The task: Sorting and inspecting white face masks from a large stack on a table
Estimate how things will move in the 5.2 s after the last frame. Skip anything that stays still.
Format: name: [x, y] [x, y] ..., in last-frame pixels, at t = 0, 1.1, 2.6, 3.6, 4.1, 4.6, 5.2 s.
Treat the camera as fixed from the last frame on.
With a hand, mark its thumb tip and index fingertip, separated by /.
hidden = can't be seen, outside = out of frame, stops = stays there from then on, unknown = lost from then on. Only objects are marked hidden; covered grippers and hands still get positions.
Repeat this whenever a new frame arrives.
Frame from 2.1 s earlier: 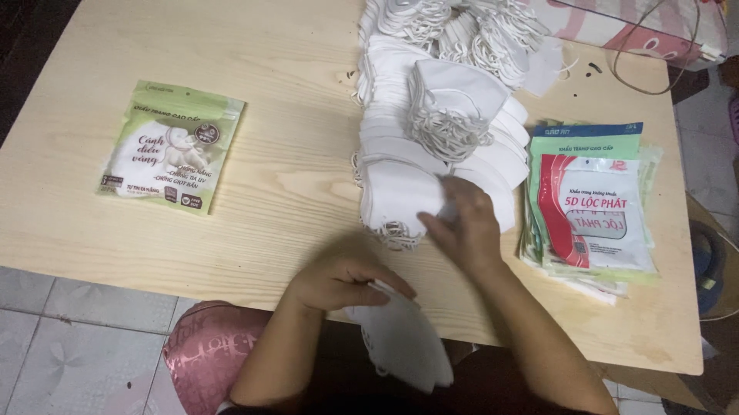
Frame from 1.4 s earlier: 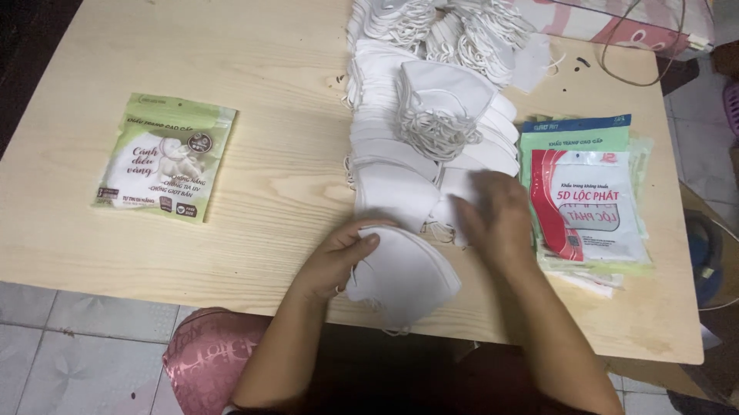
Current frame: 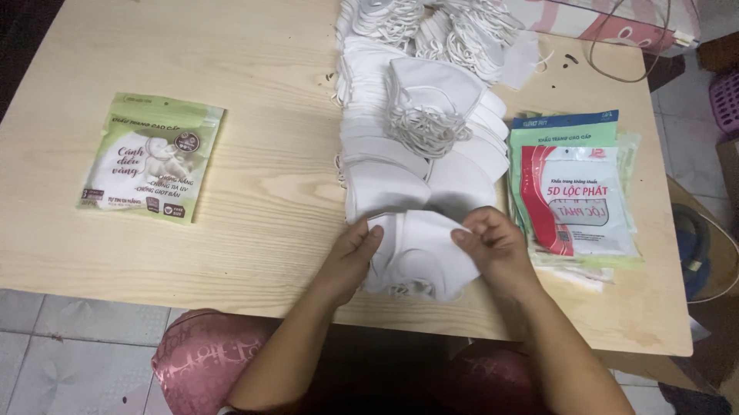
bunch of white face masks: [398, 254] [400, 253] [411, 256] [410, 252] [416, 268] [417, 330] [413, 306]
white face mask: [439, 251] [455, 240] hidden hidden hidden hidden hidden
white face mask: hidden hidden [457, 188] [426, 249] hidden hidden hidden
white face mask: hidden hidden hidden hidden hidden [381, 192] [421, 174]
left hand: [375, 223]/[392, 216] [379, 223]/[394, 219] [387, 228]/[402, 216] [372, 227]/[382, 220] [389, 245]/[405, 229] [392, 295]/[411, 280] [387, 270]/[405, 250]
right hand: [460, 232]/[467, 224] [483, 226]/[489, 220] [473, 205]/[478, 181] [450, 233]/[450, 227] [459, 216]/[460, 205] [397, 204]/[413, 173] [451, 192]/[465, 182]

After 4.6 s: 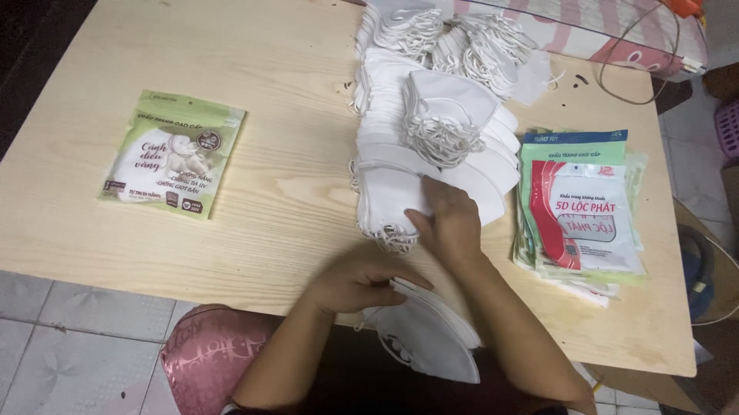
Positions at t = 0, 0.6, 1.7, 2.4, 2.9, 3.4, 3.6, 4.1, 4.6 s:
bunch of white face masks: [430, 332] [425, 309] [413, 262] [419, 263] [420, 262] [419, 265] [424, 263] [408, 258] [329, 227]
white face mask: [395, 198] [435, 182] [438, 265] hidden hidden hidden hidden hidden hidden
left hand: [406, 297]/[425, 283] [400, 273]/[419, 254] [390, 229]/[403, 221] [397, 237]/[409, 232] [389, 232]/[403, 227] [391, 239]/[401, 228] [395, 238]/[406, 226] [389, 251]/[404, 240] [310, 232]/[303, 208]
right hand: [410, 210]/[426, 181] [464, 200]/[478, 191] [467, 253]/[471, 246] [459, 252]/[463, 244] [468, 251]/[471, 244] [456, 254]/[458, 247] [437, 266]/[445, 222] [440, 240]/[433, 236] [401, 216]/[422, 179]

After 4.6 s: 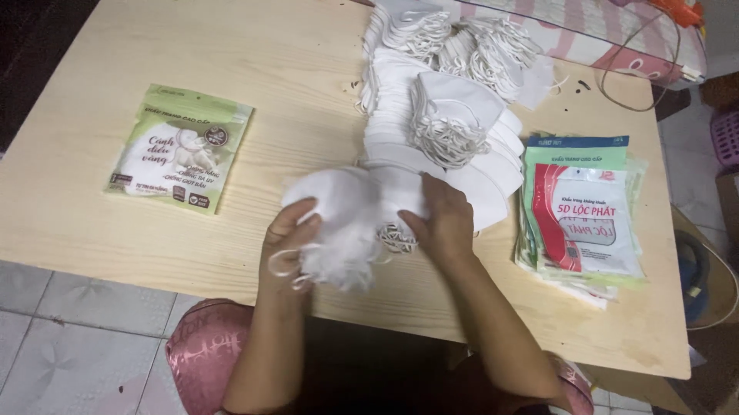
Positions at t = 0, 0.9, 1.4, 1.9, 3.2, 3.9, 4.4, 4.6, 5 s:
bunch of white face masks: [335, 221] [370, 242] [383, 237] [392, 256] [400, 233] [396, 226] stops
white face mask: [398, 194] [405, 235] hidden hidden hidden hidden hidden hidden hidden
left hand: [316, 226]/[310, 203] [353, 221]/[364, 231] [367, 223]/[379, 220] [374, 241]/[381, 236] [370, 214]/[385, 211] [373, 203]/[385, 199] [366, 204]/[377, 191] stops
right hand: [404, 213]/[426, 177] [422, 218]/[433, 211] [438, 201]/[440, 205] [422, 206]/[434, 186] [453, 216]/[461, 215] [444, 216]/[447, 217] [445, 227]/[449, 223] [440, 227]/[443, 224] [449, 215]/[460, 204]

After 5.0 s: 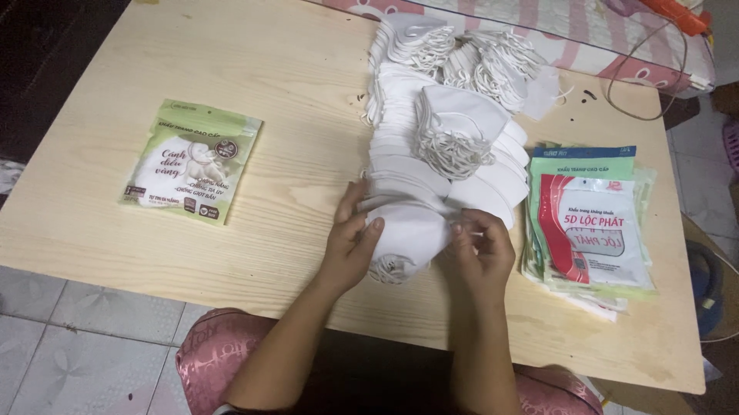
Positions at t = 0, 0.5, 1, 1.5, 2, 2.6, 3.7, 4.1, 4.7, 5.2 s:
bunch of white face masks: [408, 236] [405, 267] [405, 266] [408, 271] [405, 269] [356, 236] [370, 250] [388, 256] [312, 211] [323, 216]
small stack of white face masks: hidden [400, 216] [400, 216] [400, 216] [400, 216] hidden hidden hidden [393, 237] [407, 212]
white face mask: hidden hidden hidden hidden hidden [407, 233] [410, 258] hidden hidden hidden
left hand: [379, 218]/[388, 204] [385, 242]/[401, 243] [373, 239]/[390, 242] [389, 245]/[406, 240] [391, 246]/[408, 240] [318, 222]/[326, 211] [348, 226]/[356, 217] [354, 229]/[367, 220] [259, 205]/[261, 192] [273, 202]/[275, 190]
right hand: [459, 225]/[469, 213] [429, 248]/[428, 239] [434, 252]/[434, 249] [428, 249]/[428, 245] [421, 253]/[421, 244] [433, 219]/[431, 208] [440, 237]/[447, 235] [417, 240]/[424, 236] [399, 244]/[420, 202] [412, 215]/[441, 179]

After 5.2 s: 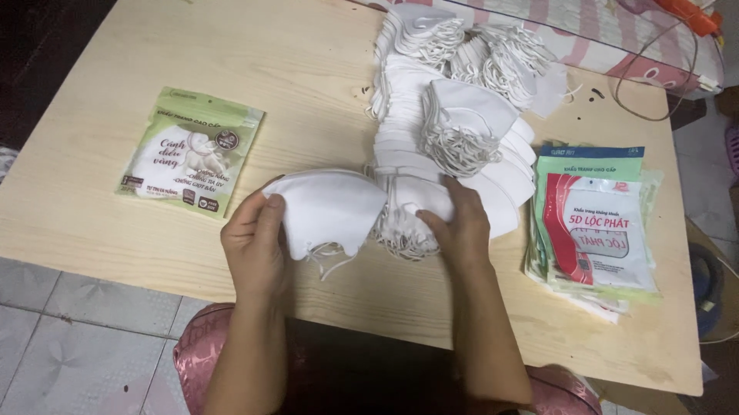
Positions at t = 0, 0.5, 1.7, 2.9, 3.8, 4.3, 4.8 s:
bunch of white face masks: [327, 213] [362, 236] [360, 244] [369, 243] [361, 238] [379, 251] [379, 254]
white face mask: hidden hidden hidden hidden [473, 219] [400, 253] hidden
left hand: [277, 198]/[278, 186] [326, 211]/[331, 200] [347, 221]/[354, 214] [337, 223]/[343, 212] [328, 219]/[332, 206] [345, 224]/[352, 215] [351, 226]/[358, 217]
right hand: [416, 214]/[446, 178] [435, 206]/[444, 185] [446, 235]/[454, 231] [429, 221]/[451, 194] [523, 221]/[530, 223] [422, 236]/[430, 233] [407, 238]/[415, 233]

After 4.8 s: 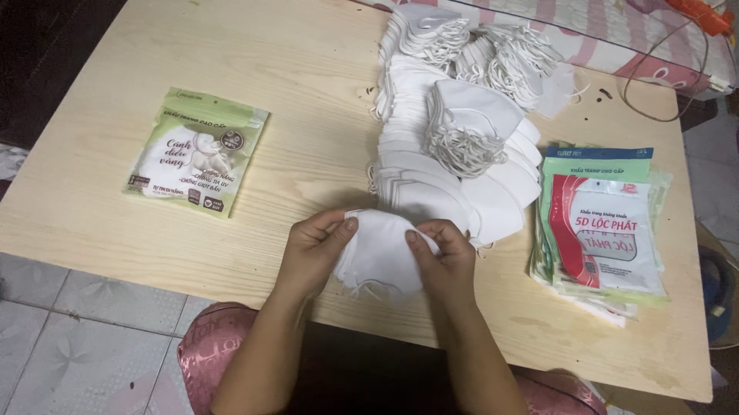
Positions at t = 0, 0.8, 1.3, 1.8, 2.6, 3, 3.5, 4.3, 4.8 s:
bunch of white face masks: [381, 251] [379, 255] [379, 247] [373, 244] [382, 253] [379, 250] [388, 251] [357, 227] [357, 224]
left hand: [353, 224]/[360, 215] [356, 228]/[367, 217] [353, 225]/[360, 211] [346, 221]/[352, 206] [358, 227]/[365, 214] [359, 225]/[369, 215] [368, 232]/[379, 220] [326, 209]/[330, 193] [327, 214]/[329, 193]
right hand: [409, 236]/[417, 231] [405, 240]/[414, 240] [437, 213]/[452, 200] [435, 214]/[451, 197] [413, 237]/[417, 231] [413, 230]/[421, 230] [420, 232]/[427, 229] [430, 222]/[445, 204] [471, 227]/[484, 222]

